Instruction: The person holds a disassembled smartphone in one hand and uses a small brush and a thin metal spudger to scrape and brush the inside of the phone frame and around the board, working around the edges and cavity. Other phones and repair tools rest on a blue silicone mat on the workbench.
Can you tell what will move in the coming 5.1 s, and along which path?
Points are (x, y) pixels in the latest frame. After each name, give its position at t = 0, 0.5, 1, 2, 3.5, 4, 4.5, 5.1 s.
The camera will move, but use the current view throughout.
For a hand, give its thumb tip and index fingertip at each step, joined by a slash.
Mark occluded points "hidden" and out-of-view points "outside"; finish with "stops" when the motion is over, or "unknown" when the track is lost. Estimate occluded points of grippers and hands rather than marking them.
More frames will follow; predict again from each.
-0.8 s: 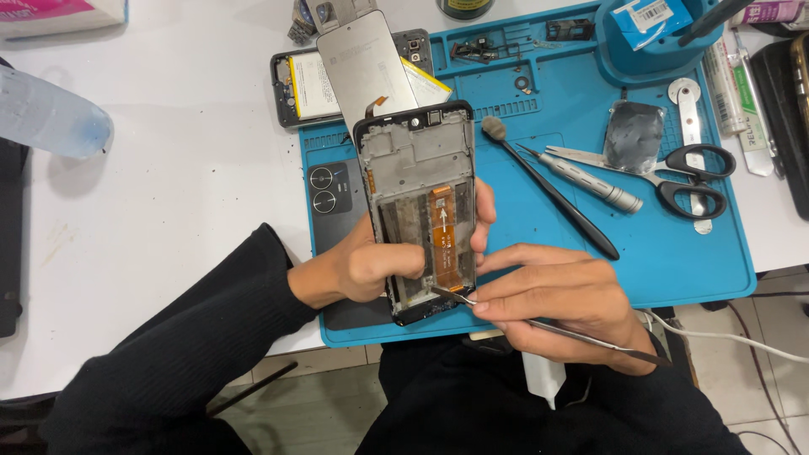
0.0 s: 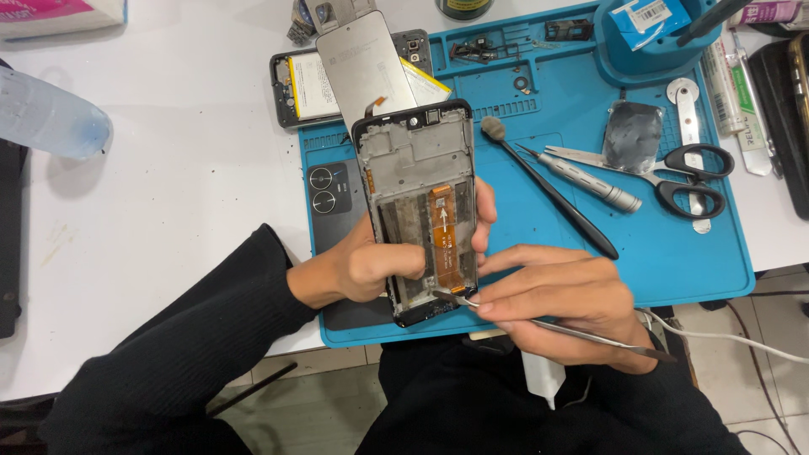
thin metal spudger: (554, 327) (557, 326) (559, 330) (569, 319) (568, 329) (569, 326) (567, 315) (564, 322)
left hand: (417, 263)/(484, 218) (417, 263)/(483, 220) (421, 268)/(483, 226) (406, 256)/(473, 201) (414, 256)/(478, 199) (417, 258)/(483, 205) (424, 267)/(490, 220) (433, 268)/(483, 213)
right hand: (501, 322)/(487, 306) (503, 323)/(483, 304) (503, 321)/(486, 304) (509, 300)/(511, 292) (507, 299)/(510, 291) (510, 300)/(508, 287) stops

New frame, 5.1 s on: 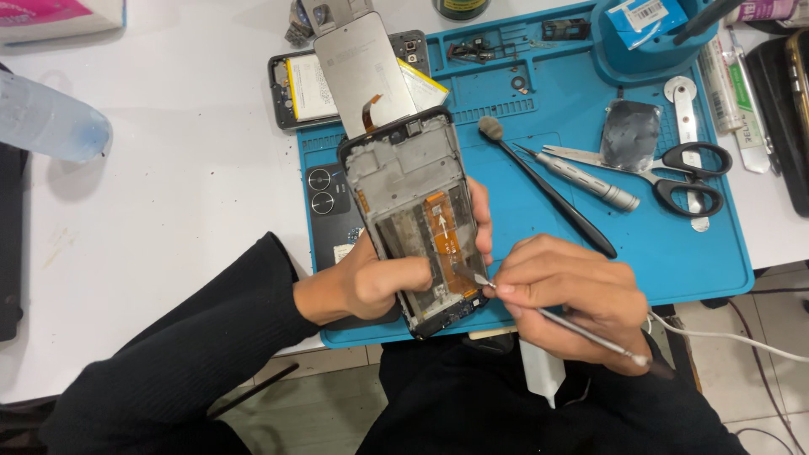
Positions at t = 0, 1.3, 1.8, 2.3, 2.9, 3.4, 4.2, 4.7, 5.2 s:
disassembled phone frame with orange flex cable: (417, 221) (425, 226) (426, 227) (426, 228) (427, 226) (422, 219) (422, 240) (421, 233) (420, 229)
thin metal spudger: (561, 321) (555, 323) (553, 322) (554, 326) (552, 328) (554, 328) (571, 328) (568, 325) (573, 306)
left hand: (431, 269)/(480, 214) (431, 273)/(487, 224) (434, 272)/(490, 226) (432, 273)/(491, 228) (433, 276)/(489, 228) (433, 264)/(482, 215) (445, 302)/(474, 231) (444, 290)/(473, 226) (442, 277)/(484, 226)
right hand: (508, 296)/(507, 281) (499, 306)/(497, 292) (498, 306)/(499, 293) (499, 308)/(497, 293) (495, 299)/(499, 298) (498, 303)/(502, 297) (504, 306)/(490, 286) (494, 300)/(493, 283) (502, 285)/(497, 272)

